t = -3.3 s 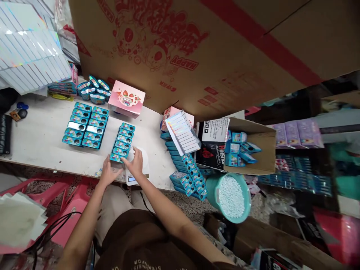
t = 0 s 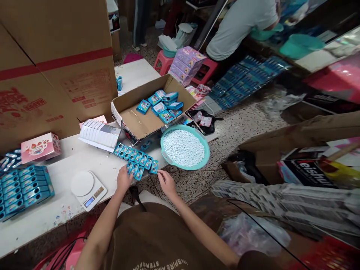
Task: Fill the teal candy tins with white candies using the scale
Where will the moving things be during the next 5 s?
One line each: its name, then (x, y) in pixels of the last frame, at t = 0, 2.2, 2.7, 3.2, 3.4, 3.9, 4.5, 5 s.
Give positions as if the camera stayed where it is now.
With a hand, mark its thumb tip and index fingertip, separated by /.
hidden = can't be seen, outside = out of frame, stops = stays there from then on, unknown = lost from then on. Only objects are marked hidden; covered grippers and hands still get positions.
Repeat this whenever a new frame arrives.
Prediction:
left hand: (131, 173)/(129, 164) outside outside outside outside outside outside outside
right hand: (160, 174)/(156, 171) (112, 229)/(112, 231) outside outside outside outside outside outside

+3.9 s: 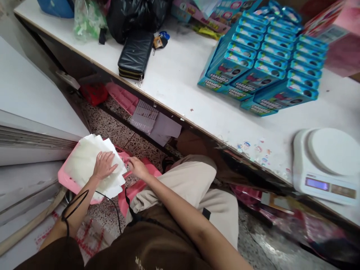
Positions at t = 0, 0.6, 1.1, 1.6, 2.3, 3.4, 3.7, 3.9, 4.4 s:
bunch of flat white box blanks: hidden hidden (114, 163) (114, 162) (112, 158) (201, 200) (237, 217) (234, 222) (237, 219)
left hand: (116, 164)/(115, 156) (116, 165)/(112, 165) (111, 165)/(110, 165) (111, 164)/(111, 162) (107, 169)/(107, 166) unknown
right hand: (129, 162)/(125, 159) (126, 165)/(123, 160) (122, 164)/(121, 158) (120, 162)/(119, 158) (121, 154)/(120, 155) unknown

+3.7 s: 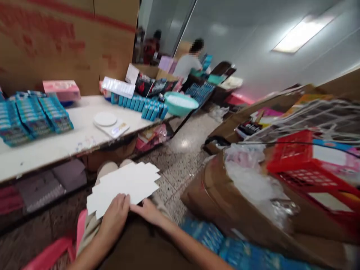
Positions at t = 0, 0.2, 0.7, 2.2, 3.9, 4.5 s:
bunch of flat white box blanks: (124, 187) (125, 191) (125, 187) (123, 196) (124, 182) (124, 184)
white and teal folding box: (124, 186) (125, 190) (125, 186) (123, 195) (125, 181) (124, 183)
left hand: (119, 211)/(128, 199) (120, 217)/(130, 206) (115, 211)/(127, 204) (118, 192)/(124, 187) unknown

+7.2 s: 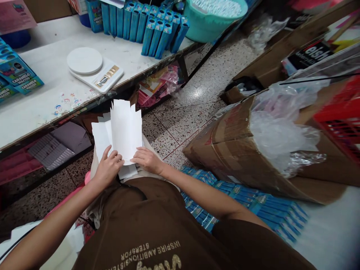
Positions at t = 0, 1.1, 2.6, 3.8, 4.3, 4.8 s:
white and teal folding box: (121, 136) (125, 136) (121, 139) (129, 144) (136, 138) (118, 146)
left hand: (121, 162)/(123, 164) (122, 161)/(124, 163) (123, 157)/(120, 162) (99, 150)/(108, 153) (90, 148)/(90, 134) (110, 161)/(101, 146)
right hand: (135, 159)/(130, 162) (132, 161)/(130, 161) (126, 162)/(128, 159) (145, 126)/(148, 103) (150, 141)/(153, 145) (149, 144)/(145, 136)

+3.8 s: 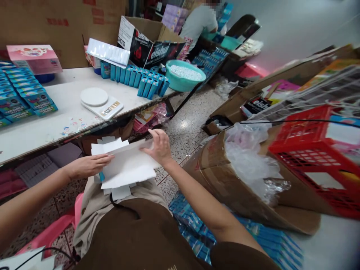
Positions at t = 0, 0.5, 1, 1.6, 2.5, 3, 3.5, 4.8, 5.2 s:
white and teal folding box: (127, 163) (133, 159) (117, 165) (117, 164) (119, 165) (120, 165) (119, 164) (121, 161) (119, 159)
left hand: (99, 167)/(107, 170) (93, 164)/(95, 151) (108, 178)/(102, 163) (108, 157)/(113, 151) (116, 142)/(115, 142) (118, 144)/(118, 139) (109, 186)/(113, 183) (125, 194)/(125, 173) (119, 184)/(126, 178)
right hand: (141, 148)/(144, 130) (146, 162)/(148, 166) (144, 164)/(141, 157) (132, 175)/(131, 176) (133, 175)/(131, 176) (135, 181)/(132, 179) (137, 176)/(134, 177) (132, 172)/(130, 173) (132, 178)/(128, 179)

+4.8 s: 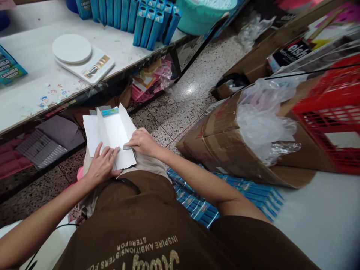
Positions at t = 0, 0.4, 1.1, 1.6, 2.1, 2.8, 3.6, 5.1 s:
white and teal folding box: (114, 135) (112, 134) (113, 133) (114, 132) (111, 132) (113, 133) (108, 136) (113, 125)
left hand: (121, 168)/(120, 148) (114, 160)/(122, 153) (117, 160)/(121, 160) (115, 158)/(124, 153) (117, 154)/(117, 158) (117, 153)/(118, 157) (108, 152)/(109, 154) (110, 139)/(110, 137)
right hand: (127, 146)/(125, 148) (128, 152)/(123, 153) (127, 157)/(123, 158) (124, 148)/(121, 144) (123, 153)/(123, 154) (124, 156)/(123, 150) (136, 141)/(132, 146) (125, 130)/(123, 131)

